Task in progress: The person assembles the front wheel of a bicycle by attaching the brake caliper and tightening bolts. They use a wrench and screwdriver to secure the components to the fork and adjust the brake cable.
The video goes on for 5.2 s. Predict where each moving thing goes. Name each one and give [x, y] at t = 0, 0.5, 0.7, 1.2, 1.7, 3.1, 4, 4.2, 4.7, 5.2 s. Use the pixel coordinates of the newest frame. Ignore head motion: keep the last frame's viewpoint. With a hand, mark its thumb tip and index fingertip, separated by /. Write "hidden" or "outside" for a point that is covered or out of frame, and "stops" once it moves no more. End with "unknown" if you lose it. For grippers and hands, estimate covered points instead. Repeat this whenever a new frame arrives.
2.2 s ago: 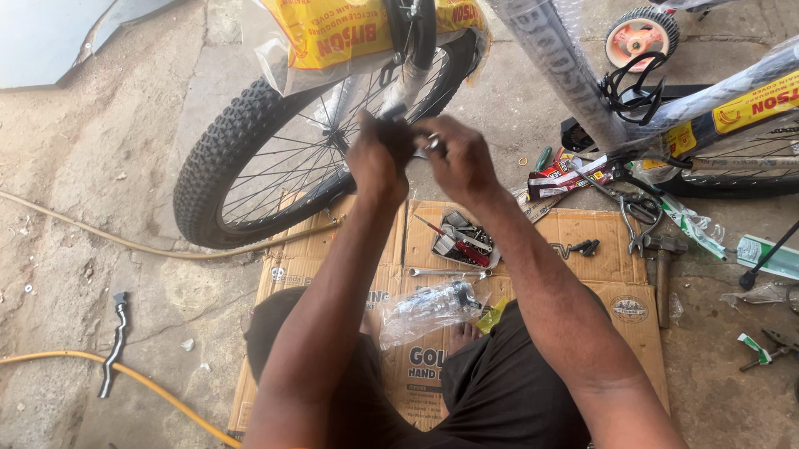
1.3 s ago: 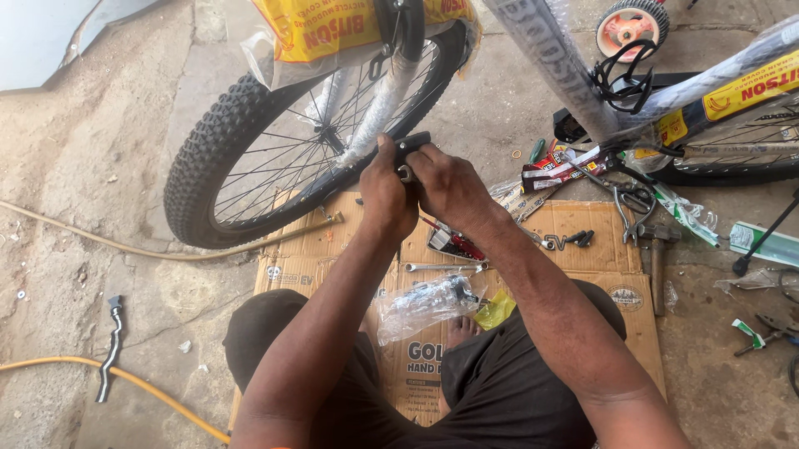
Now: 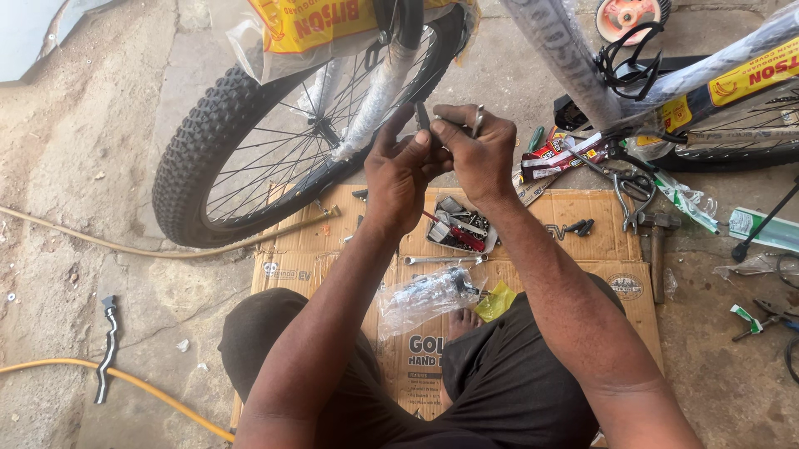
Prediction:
black brake caliper: [424, 127] [427, 125] [424, 124] [449, 133] [444, 128] hidden hidden hidden [416, 183] [408, 173]
small steel combination wrench: [478, 121] [486, 123] [482, 127] [484, 125] [495, 142] [470, 157] hidden hidden [467, 165] [451, 172]
left hand: [422, 136]/[410, 112] [435, 136]/[410, 91] [432, 132]/[408, 87] [460, 154]/[445, 104] [452, 146]/[436, 99] [345, 202]/[343, 194] [377, 220]/[372, 219] [401, 192]/[397, 189] [411, 154]/[432, 169] [393, 143]/[409, 150]
right hand: [440, 125]/[437, 114] [444, 124]/[444, 113] [445, 124]/[439, 115] [459, 104]/[471, 132] [490, 128]/[466, 126] [454, 165]/[464, 159] [470, 186]/[459, 158] [461, 185]/[446, 163] [456, 182]/[460, 171] [428, 171]/[421, 175]

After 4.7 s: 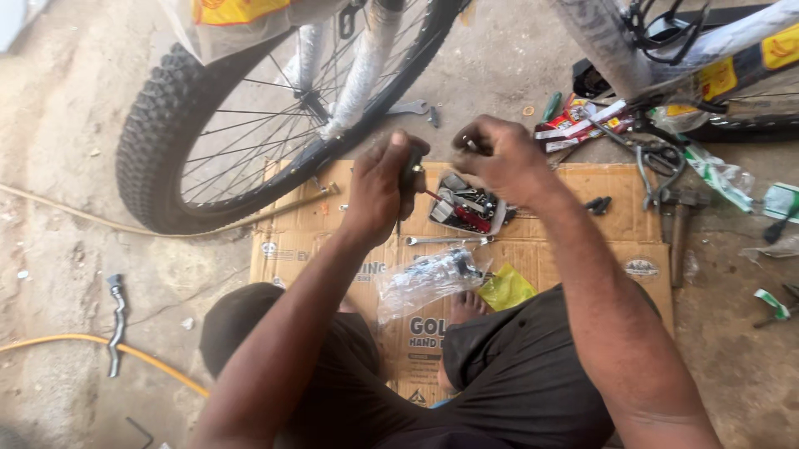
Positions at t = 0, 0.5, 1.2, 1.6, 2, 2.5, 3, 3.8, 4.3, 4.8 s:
black brake caliper: [409, 168] [400, 159] [382, 149] [403, 165] [419, 175] [386, 154] [397, 164] [407, 134] [402, 134] [397, 134]
small steel combination wrench: [469, 145] [449, 156] [460, 157] [461, 151] [460, 160] [412, 191] [440, 151] [419, 173] [422, 142] [461, 121]
left hand: [403, 137]/[428, 152] [381, 126]/[401, 132] [354, 112]/[390, 129] [387, 119]/[415, 149] [412, 128]/[432, 163] [355, 105]/[389, 127] [382, 118]/[410, 147] [412, 109]/[403, 110] [378, 104]/[387, 113] [379, 94]/[402, 124]
right hand: [457, 164]/[461, 151] [422, 155]/[415, 159] [437, 174]/[450, 138] [446, 160]/[434, 144] [438, 168]/[434, 159] [407, 167]/[409, 158] [418, 156]/[415, 155] [403, 188]/[409, 180] [421, 149]/[423, 128] [464, 129]/[457, 121]

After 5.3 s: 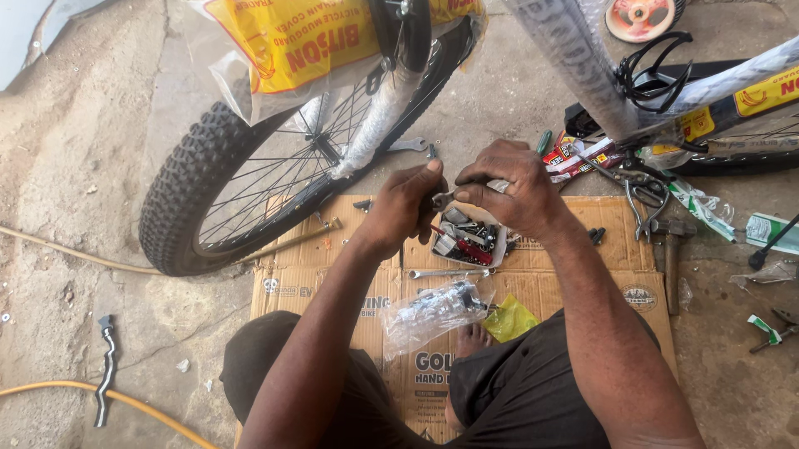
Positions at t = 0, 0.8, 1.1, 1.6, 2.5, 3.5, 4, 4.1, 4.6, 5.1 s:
black brake caliper: [431, 202] [398, 186] [394, 174] [420, 199] [410, 179] [392, 183] [423, 199] [422, 204] [408, 193] [421, 197]
small steel combination wrench: [472, 192] [406, 226] [437, 188] [460, 191] [449, 185] [428, 204] [457, 194] [456, 195] [438, 191] [449, 193]
left hand: [434, 160]/[440, 200] [376, 160]/[394, 168] [368, 137]/[394, 160] [412, 153]/[431, 193] [383, 144]/[413, 171] [365, 148]/[397, 169] [412, 161]/[427, 193] [413, 164]/[424, 196] [390, 146]/[412, 196] [408, 155]/[421, 198]
right hand: [452, 197]/[461, 186] [421, 198]/[417, 220] [429, 183]/[430, 195] [449, 195]/[458, 189] [440, 187]/[441, 187] [421, 189]/[421, 207] [442, 197]/[451, 190] [442, 200]/[449, 191] [429, 192]/[433, 198] [437, 194]/[445, 197]

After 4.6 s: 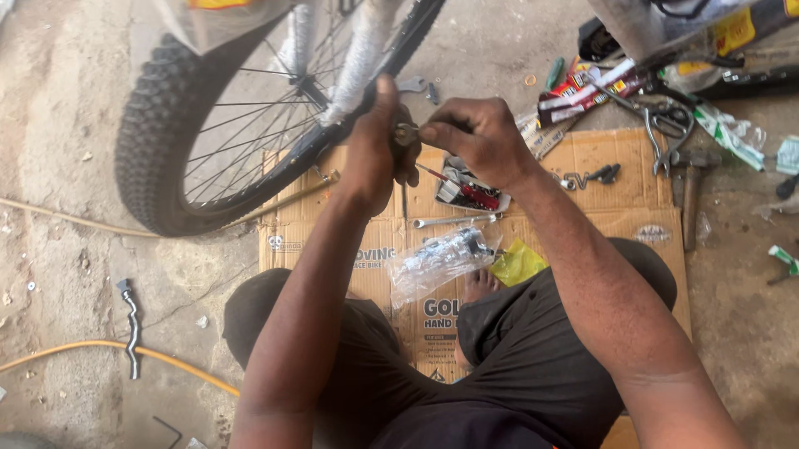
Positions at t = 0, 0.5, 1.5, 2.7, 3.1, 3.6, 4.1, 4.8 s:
black brake caliper: [402, 135] [415, 139] [394, 129] [373, 138] [395, 128] [405, 139] [386, 143] [402, 135]
small steel combination wrench: [434, 131] [446, 132] [435, 131] [394, 160] [444, 128] [435, 140] [416, 159] [439, 135]
left hand: [378, 82]/[407, 138] [399, 92]/[416, 139] [362, 80]/[395, 125] [336, 104]/[366, 125] [365, 87]/[396, 127] [375, 94]/[404, 136] [349, 107]/[381, 129] [375, 87]/[401, 127]
right hand: [425, 133]/[430, 140] [432, 134]/[443, 138] [431, 130]/[435, 131] [391, 140]/[386, 153] [436, 130]/[437, 128] [426, 139]/[429, 143] [406, 138]/[400, 153] [433, 138]/[431, 147]

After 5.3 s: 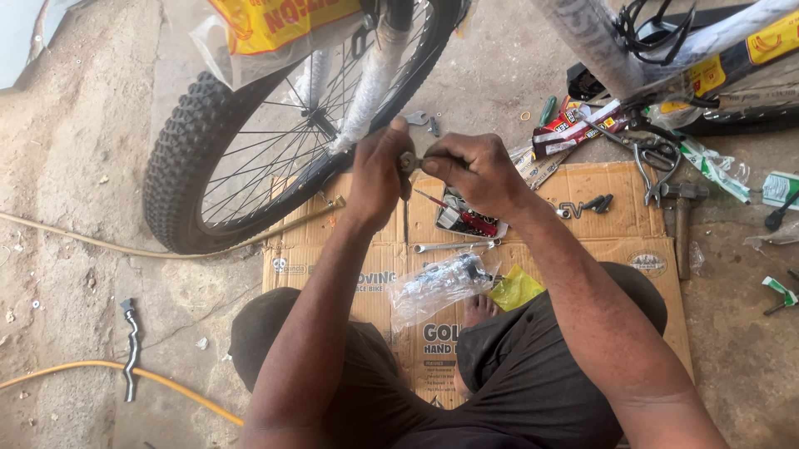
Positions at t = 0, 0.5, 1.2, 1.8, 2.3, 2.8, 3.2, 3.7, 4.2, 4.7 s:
black brake caliper: [406, 166] [394, 164] [405, 150] [430, 181] [446, 169] [448, 181] [450, 188] [461, 189] [453, 177] [391, 129]
small steel combination wrench: [437, 162] [419, 179] [452, 131] hidden hidden hidden hidden hidden hidden hidden
left hand: [393, 123]/[404, 157] [367, 129]/[393, 162] [381, 119]/[399, 143] [429, 146]/[437, 159] [455, 173]/[452, 163] [458, 187]/[455, 179] [458, 197]/[457, 189] [470, 197]/[468, 189] [462, 188]/[461, 172] [404, 132]/[402, 117]
right hand: [423, 167]/[426, 167] [408, 169]/[402, 181] [446, 145]/[446, 144] [458, 202]/[460, 199] [461, 218]/[463, 206] [492, 187]/[493, 188] [441, 209]/[452, 205] [497, 224]/[498, 216] [503, 208]/[512, 210] [511, 213]/[514, 213]

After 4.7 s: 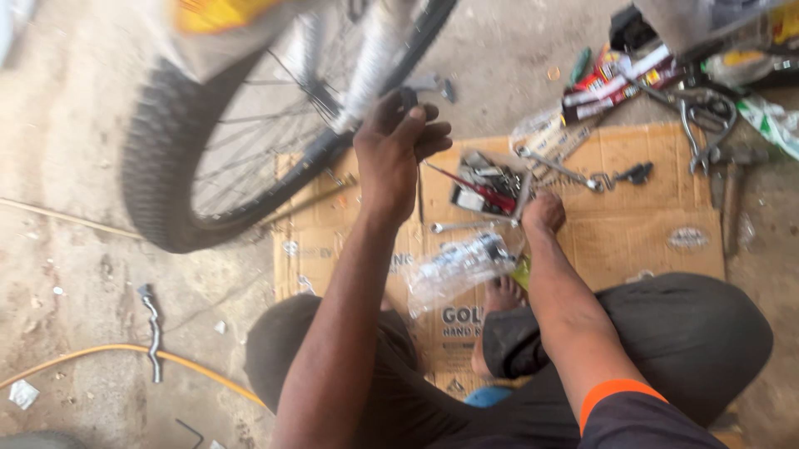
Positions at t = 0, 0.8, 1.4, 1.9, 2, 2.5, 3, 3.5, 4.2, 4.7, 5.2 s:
black brake caliper: [402, 105] [363, 34] [369, 40] hidden hidden hidden hidden hidden hidden hidden hidden
small steel combination wrench: hidden outside [464, 59] [437, 53] [433, 60] [436, 65] [427, 59] [416, 62] [405, 50] hidden hidden
left hand: [417, 109]/[414, 90] [338, 19]/[370, 22] [355, 19]/[373, 25] [354, 26]/[366, 30] [352, 26]/[359, 33] [357, 20]/[368, 28] [363, 20]/[364, 23] [369, 24]/[369, 21] [354, 29]/[365, 41] [326, 27]/[347, 19] [301, 5]/outside
right hand: [535, 186]/[538, 186] [459, 19]/[462, 4] [427, 66]/[426, 50] [393, 22]/[398, 9] [391, 24]/[397, 13] [385, 31]/[391, 16] [390, 21]/[392, 5] [380, 22]/[399, 39] [380, 24]/[387, 13] [323, 14]/[335, 5] [330, 18]/[329, 10]

